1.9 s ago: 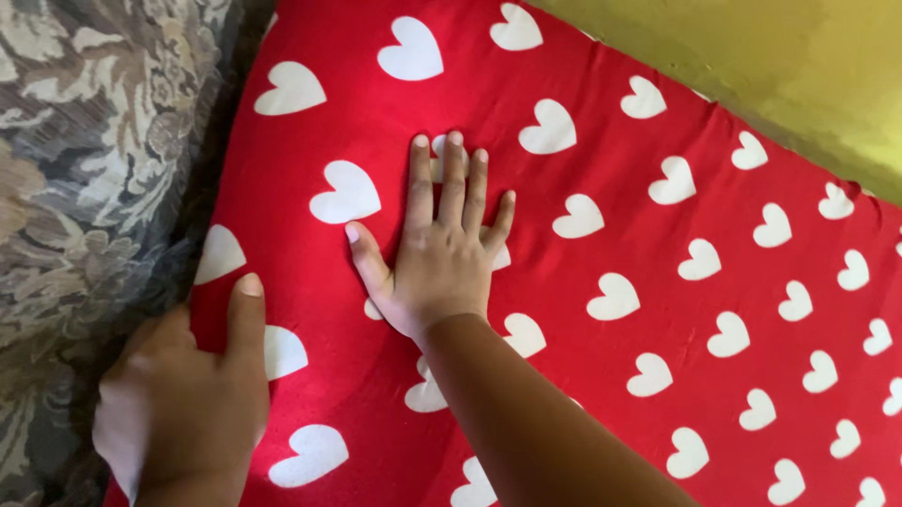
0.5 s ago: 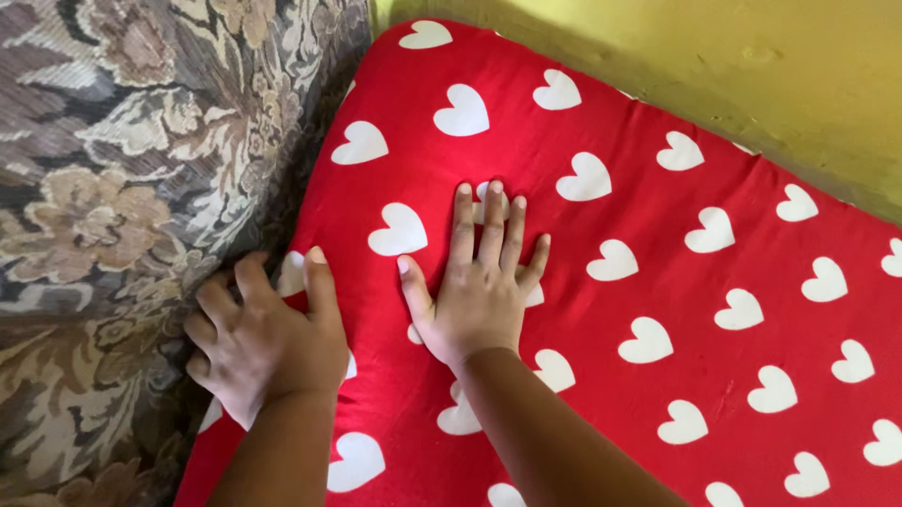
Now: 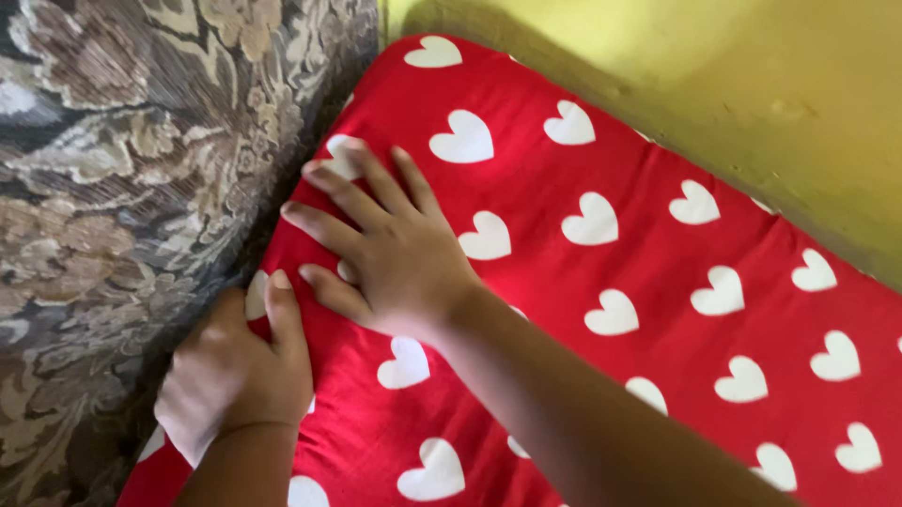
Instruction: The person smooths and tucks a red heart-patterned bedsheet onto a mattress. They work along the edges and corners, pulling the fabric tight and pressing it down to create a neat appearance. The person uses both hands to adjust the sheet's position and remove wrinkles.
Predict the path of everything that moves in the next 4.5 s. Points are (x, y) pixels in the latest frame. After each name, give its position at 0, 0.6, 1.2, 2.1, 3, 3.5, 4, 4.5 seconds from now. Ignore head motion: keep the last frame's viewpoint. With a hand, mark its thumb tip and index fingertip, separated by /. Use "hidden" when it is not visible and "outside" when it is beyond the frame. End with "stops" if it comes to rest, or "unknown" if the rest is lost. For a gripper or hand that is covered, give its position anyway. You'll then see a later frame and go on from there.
red bedsheet with white hearts: (550, 296) (515, 218) (459, 285) (453, 281) (496, 262) (472, 270) (474, 234) (478, 236)
left hand: (281, 280)/(253, 302) (266, 280)/(245, 301) (256, 270)/(243, 301) (259, 278)/(244, 292) (270, 287)/(254, 306) (258, 282)/(238, 302) (288, 287)/(268, 246) (403, 101)/(359, 165)
right hand: (307, 275)/(298, 205) (251, 238)/(294, 215) (288, 156)/(305, 123) (301, 154)/(338, 143) (407, 51)/(473, 57) (445, 32)/(503, 94) (477, 43)/(511, 82) (486, 58)/(505, 88)

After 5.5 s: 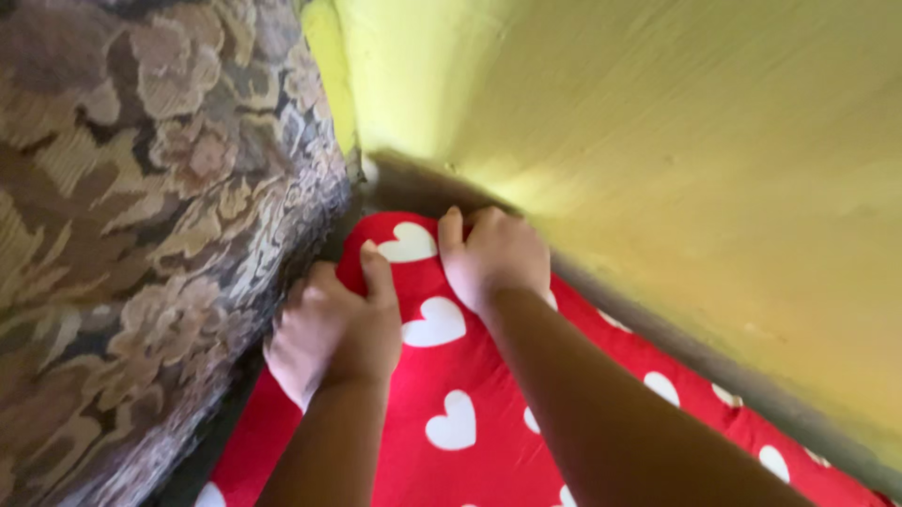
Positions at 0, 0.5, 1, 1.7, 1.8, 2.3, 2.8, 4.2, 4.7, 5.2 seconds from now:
red bedsheet with white hearts: (458, 387) (463, 369) (448, 371) (454, 360) (465, 363) (517, 386) (521, 394) (528, 419) (577, 441) (564, 437)
left hand: (368, 252)/(341, 289) (363, 251)/(334, 273) (354, 253)/(328, 270) (349, 242)/(329, 266) (349, 242)/(330, 269) (363, 249)/(335, 263) (359, 255)/(332, 271) (365, 253)/(334, 271) (529, 329)/(431, 279) (560, 366)/(426, 277)
right hand: (454, 213)/(468, 250) (421, 213)/(429, 204) (370, 208)/(412, 237) (380, 201)/(398, 194) (399, 223)/(424, 190) (525, 250)/(539, 288) (527, 247)/(538, 269) (532, 254)/(544, 284) (541, 251)/(552, 275) (548, 252)/(545, 281)

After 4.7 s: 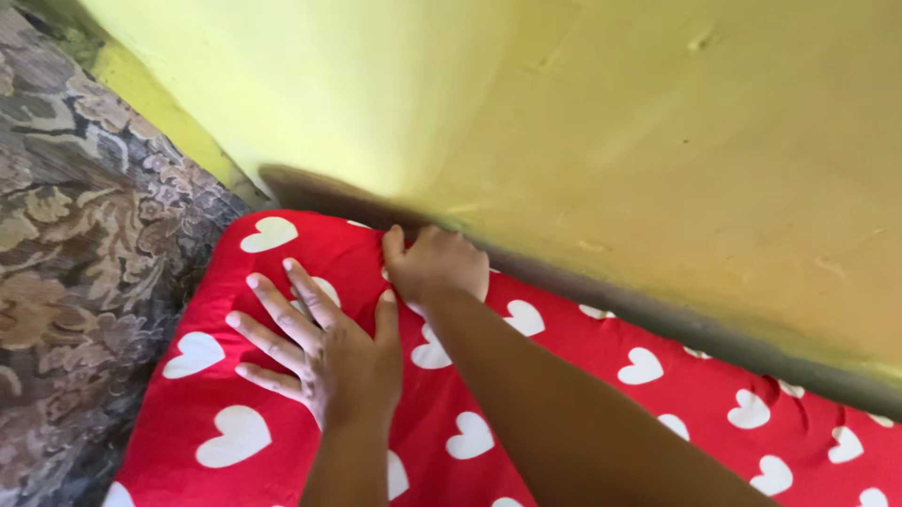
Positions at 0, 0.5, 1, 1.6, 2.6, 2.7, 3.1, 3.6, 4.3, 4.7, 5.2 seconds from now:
red bedsheet with white hearts: (451, 394) (446, 396) (443, 397) (490, 421) (531, 419) (528, 410) (523, 396) (583, 437) (664, 477) (668, 462) (679, 448)
left hand: (390, 298)/(284, 263) (433, 330)/(288, 265) (438, 340)/(289, 263) (422, 321)/(290, 257) (491, 284)/(457, 260) (499, 284)/(457, 268) (506, 276)/(464, 268) (509, 291)/(485, 260) (626, 364)/(605, 312) (635, 334)/(579, 333) (626, 314)/(589, 317)
right hand: (396, 228)/(427, 252) (402, 228)/(422, 259) (404, 227)/(419, 256) (428, 295)/(433, 243) (524, 314)/(544, 309) (524, 311)/(543, 311) (529, 300)/(539, 306) (552, 329)/(552, 300) (660, 394)/(664, 337) (662, 364)/(659, 366) (656, 347)/(657, 369)

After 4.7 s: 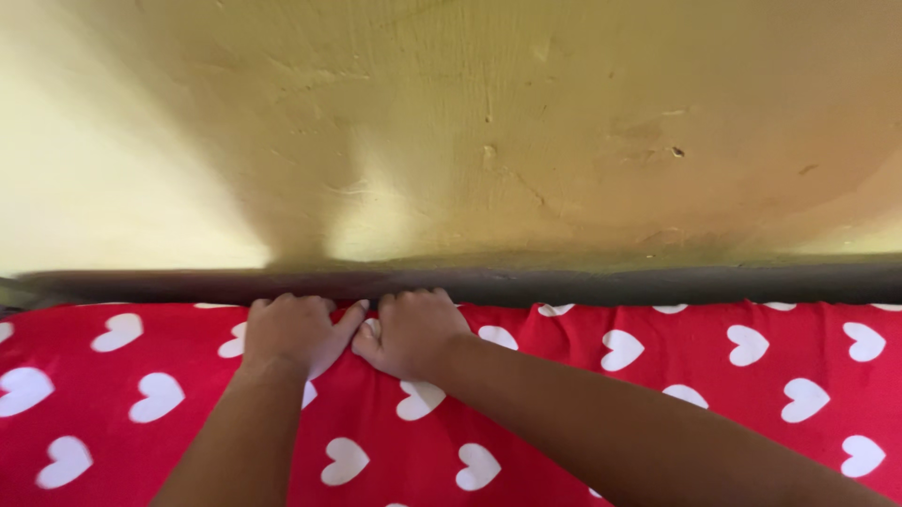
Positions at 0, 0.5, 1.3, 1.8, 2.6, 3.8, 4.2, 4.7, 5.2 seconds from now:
red bedsheet with white hearts: (430, 422) (436, 405) (595, 429) (597, 423) (625, 446) (641, 440) (658, 463) outside (761, 501)
left hand: (359, 309)/(325, 326) (341, 293)/(323, 308) (459, 345)/(430, 297) (492, 330)/(440, 305) (493, 341)/(478, 302) (501, 315)/(467, 353) (506, 328)/(496, 307) (549, 361)/(529, 313) (574, 341)/(537, 330)
right hand: (366, 330)/(400, 331) (366, 314)/(401, 334) (500, 317)/(516, 319) (503, 299)/(511, 306) (535, 313)/(521, 286) (496, 384)/(536, 341) (503, 387)/(519, 317) (589, 371)/(613, 312) (595, 336)/(637, 339)

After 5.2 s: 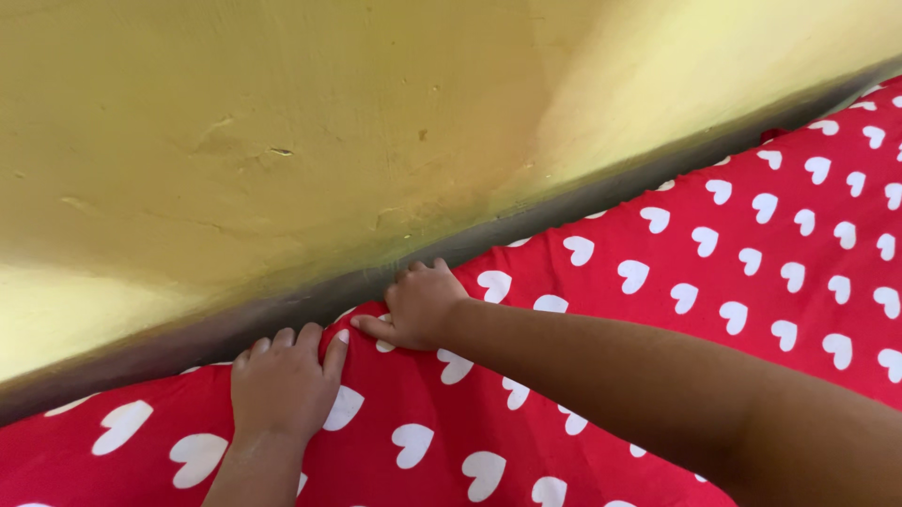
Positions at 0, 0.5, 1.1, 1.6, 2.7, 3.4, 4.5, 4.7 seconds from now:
red bedsheet with white hearts: (528, 408) (503, 394) (508, 396) (578, 405) (501, 395) (458, 408) (374, 475) (350, 490)
left hand: (341, 337)/(313, 340) (340, 316)/(306, 349) (377, 369)/(362, 312) (413, 340)/(377, 300) (355, 382)/(323, 328) (301, 347)/(259, 381) (180, 461)/(131, 409) (137, 443)/(101, 404)
right hand: (357, 326)/(414, 313) (374, 298)/(395, 305) (373, 294)/(389, 291) (450, 325)/(457, 270) (433, 284)/(444, 263) (347, 361)/(382, 314) (313, 403)/(282, 343) (187, 467)/(195, 369)

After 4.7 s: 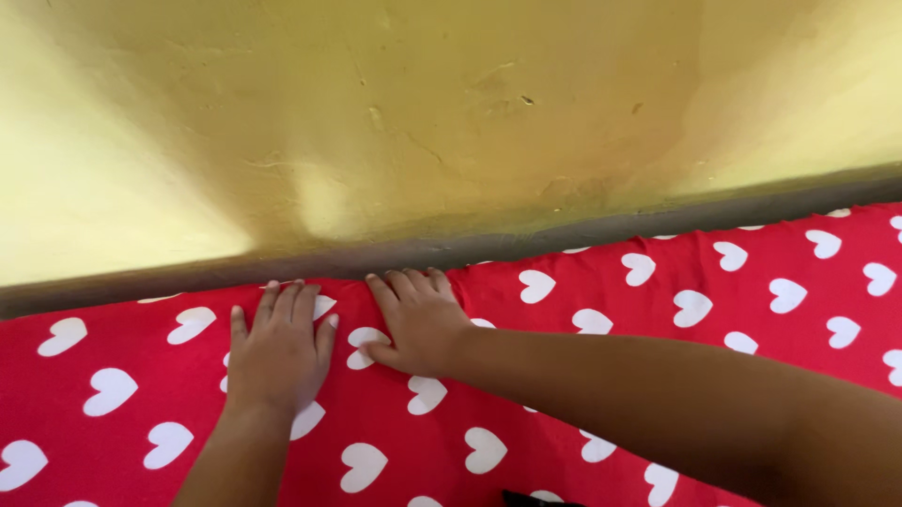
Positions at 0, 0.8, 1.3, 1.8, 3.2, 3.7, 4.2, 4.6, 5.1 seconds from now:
red bedsheet with white hearts: (486, 408) (488, 412) (543, 435) (524, 390) (679, 389) (701, 390) (768, 417) (789, 425) (891, 350)
left hand: (332, 320)/(310, 283) (329, 285)/(291, 315) (310, 284)/(277, 320) (410, 277)/(403, 279) (520, 261)/(483, 290) (522, 257)/(495, 271) (574, 303)/(513, 269) (604, 299)/(561, 257) (620, 286)/(560, 280)
right hand: (367, 349)/(380, 274) (336, 330)/(377, 289) (396, 315)/(436, 274) (409, 290)/(440, 291) (540, 276)/(588, 295) (551, 269)/(560, 251) (622, 304)/(632, 247) (628, 262)/(645, 267) (629, 258)/(645, 285)

